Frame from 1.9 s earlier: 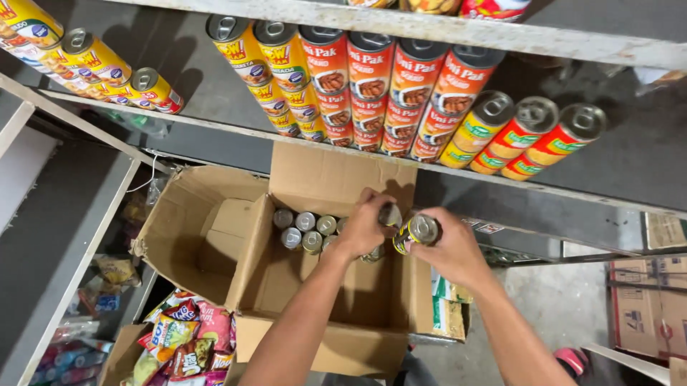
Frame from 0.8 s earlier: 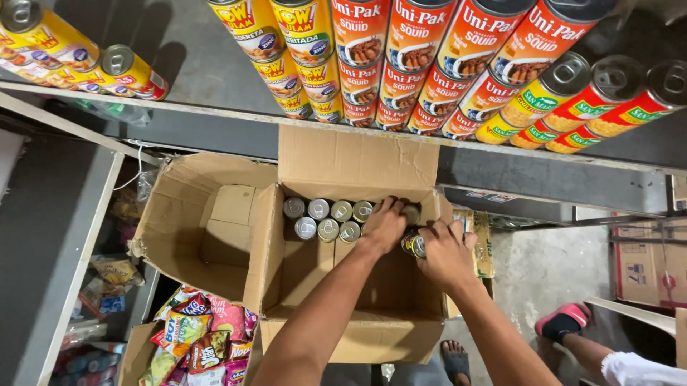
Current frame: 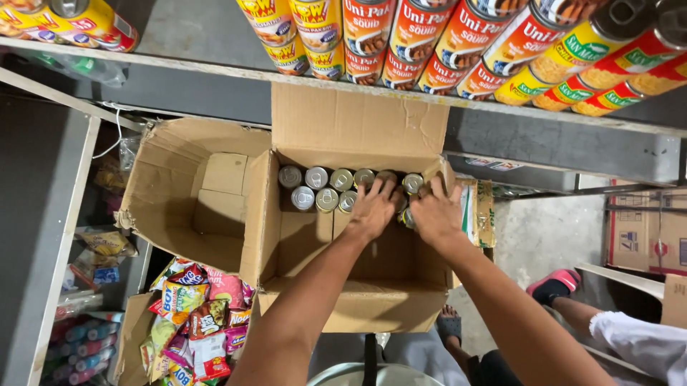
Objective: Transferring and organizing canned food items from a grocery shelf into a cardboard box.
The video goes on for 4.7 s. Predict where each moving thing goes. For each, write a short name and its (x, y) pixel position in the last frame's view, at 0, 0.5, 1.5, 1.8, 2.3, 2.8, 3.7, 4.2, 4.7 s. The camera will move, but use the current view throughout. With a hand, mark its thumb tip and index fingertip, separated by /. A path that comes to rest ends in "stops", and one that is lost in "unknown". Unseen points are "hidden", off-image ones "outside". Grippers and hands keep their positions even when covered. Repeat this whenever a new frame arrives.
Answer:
open cardboard box with flaps: (352, 220) (352, 220) (352, 220) (352, 220) (383, 222) (428, 219) (417, 219) (357, 228) (361, 224)
left hand: (388, 208)/(398, 188) (364, 211)/(384, 176) (379, 224)/(382, 176) (353, 192)/(335, 167) (294, 190)/(285, 184) (342, 174)/(337, 173) (332, 193)/(329, 177) (277, 210)/(269, 197) (287, 201)/(271, 194)
right hand: (423, 212)/(421, 201) (426, 206)/(418, 195) (414, 237)/(420, 206) (441, 206)/(473, 189) (458, 216)/(468, 208) (499, 208)/(507, 199) (491, 211)/(506, 206) (436, 222)/(447, 215) (438, 216)/(451, 213)

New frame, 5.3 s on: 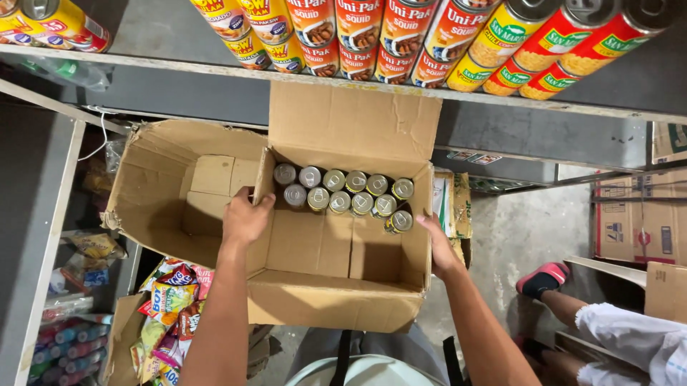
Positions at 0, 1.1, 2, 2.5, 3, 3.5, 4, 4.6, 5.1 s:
open cardboard box with flaps: (343, 220) (336, 217) (336, 217) (336, 217) (336, 217) (336, 217) (336, 217) (337, 223) (371, 223)
green and white printed carton: (452, 209) (452, 209) (452, 209) (445, 241) (444, 242) (436, 238) (433, 202) stops
left hand: (271, 195)/(258, 196) (239, 173)/(240, 175) (487, 210)/(496, 203) (461, 193)/(468, 190) (476, 195)/(477, 193) (468, 190)/(476, 188) (376, 201)/(377, 196) (255, 211)/(248, 210) (290, 208)/(289, 215)
right hand: (422, 217)/(417, 207) (463, 206)/(453, 210) (478, 248)/(491, 242) (470, 265)/(461, 259) (462, 280)/(464, 264) (462, 270)/(462, 257) (435, 208)/(444, 205) (409, 211)/(422, 207) (449, 208)/(460, 198)

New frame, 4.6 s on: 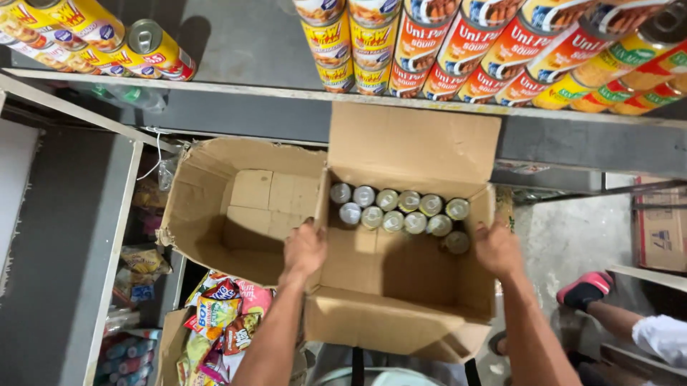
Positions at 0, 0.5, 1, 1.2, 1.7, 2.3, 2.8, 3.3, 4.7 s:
open cardboard box with flaps: (406, 238) (444, 237) (441, 231) (451, 228) stops
left hand: (324, 228)/(314, 227) (360, 224)/(356, 231) (361, 226)/(341, 205) (385, 228)/(370, 216) (686, 246)/(651, 200) unknown
right hand: (481, 224)/(493, 219) (529, 221)/(538, 210) (526, 220)/(547, 205) (532, 224)/(547, 204) outside unknown

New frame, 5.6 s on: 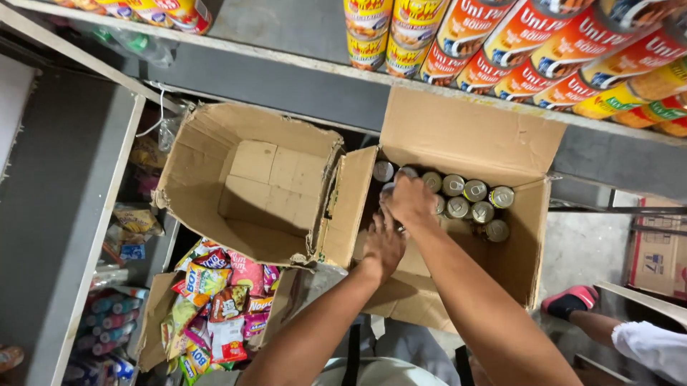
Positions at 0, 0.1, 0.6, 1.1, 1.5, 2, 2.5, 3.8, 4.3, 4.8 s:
black Family's sardine can: hidden hidden hidden hidden hidden (395, 226) (404, 231) (380, 243) (373, 243) (373, 243)
left hand: (403, 237)/(397, 217) (404, 232)/(386, 210) (383, 264)/(384, 229) (389, 255)/(379, 236) (394, 235)/(388, 223) (385, 235)/(381, 223) (387, 230)/(383, 221) (362, 233)/(369, 222) (399, 282)/(393, 279) (390, 278)/(390, 272)
right hand: (378, 197)/(399, 192) (379, 203)/(399, 201) (378, 210)/(399, 183) (396, 209)/(408, 198) (395, 234)/(397, 216) (399, 234)/(394, 215) (415, 226)/(419, 216) (390, 246)/(399, 234) (404, 221)/(427, 196) (393, 226)/(412, 204)

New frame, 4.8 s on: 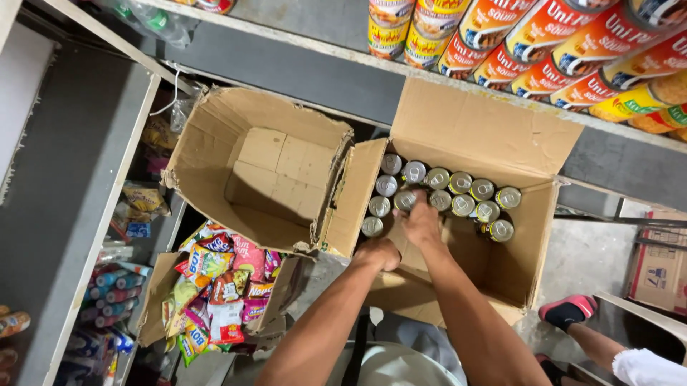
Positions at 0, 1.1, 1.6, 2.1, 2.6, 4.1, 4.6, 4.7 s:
pull-tab sardine can: (406, 200) (382, 248) (379, 254) (377, 260) hidden hidden hidden hidden
pull-tab sardine can: (440, 200) (440, 200) (440, 200) (440, 200) (440, 200) (435, 200) (412, 196) (413, 196)
left hand: (387, 263)/(387, 259) (380, 214)/(400, 202) (384, 244)/(384, 242) (391, 236)/(382, 216) (390, 236)/(386, 210) (398, 239)/(397, 198) (384, 226)/(397, 191) (391, 226)/(405, 192)
right hand: (393, 213)/(413, 193) (391, 254)/(395, 251) (389, 260)/(385, 252) (390, 264)/(389, 259) (392, 255)/(392, 247) (432, 211)/(442, 192) (416, 211)/(418, 191) (419, 215)/(424, 194)

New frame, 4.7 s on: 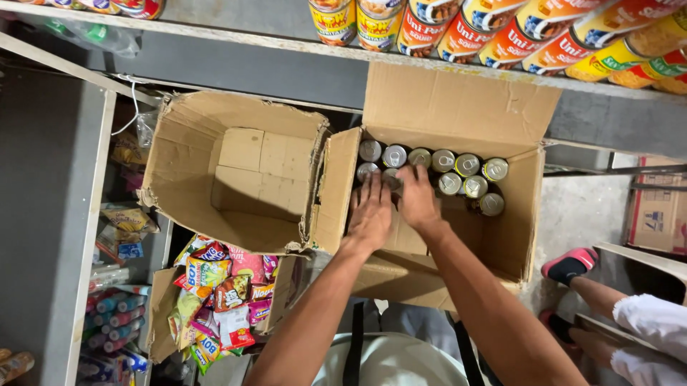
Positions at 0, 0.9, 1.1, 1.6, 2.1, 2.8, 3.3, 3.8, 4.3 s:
pull-tab sardine can: (419, 159) (429, 162) (423, 179) (395, 201) (391, 203) (387, 202) (387, 202) (387, 202) hidden
pull-tab sardine can: (442, 161) (448, 164) (446, 165) (436, 196) (413, 228) (389, 221) (386, 219) (385, 215) hidden
left hand: (373, 213)/(382, 176) (427, 174)/(430, 144) (426, 194)/(421, 158) (385, 215)/(391, 193) (385, 211)/(387, 178) (370, 213)/(362, 176) (370, 210)/(360, 177) (372, 221)/(365, 186) (399, 233)/(389, 183)
right hand: (401, 197)/(403, 175) (441, 175)/(454, 156) (445, 189)/(457, 151) (432, 208)/(444, 179) (419, 241)/(408, 220) (386, 230)/(388, 215) (385, 229)/(383, 219) (384, 226)/(387, 211) (405, 186)/(399, 192)

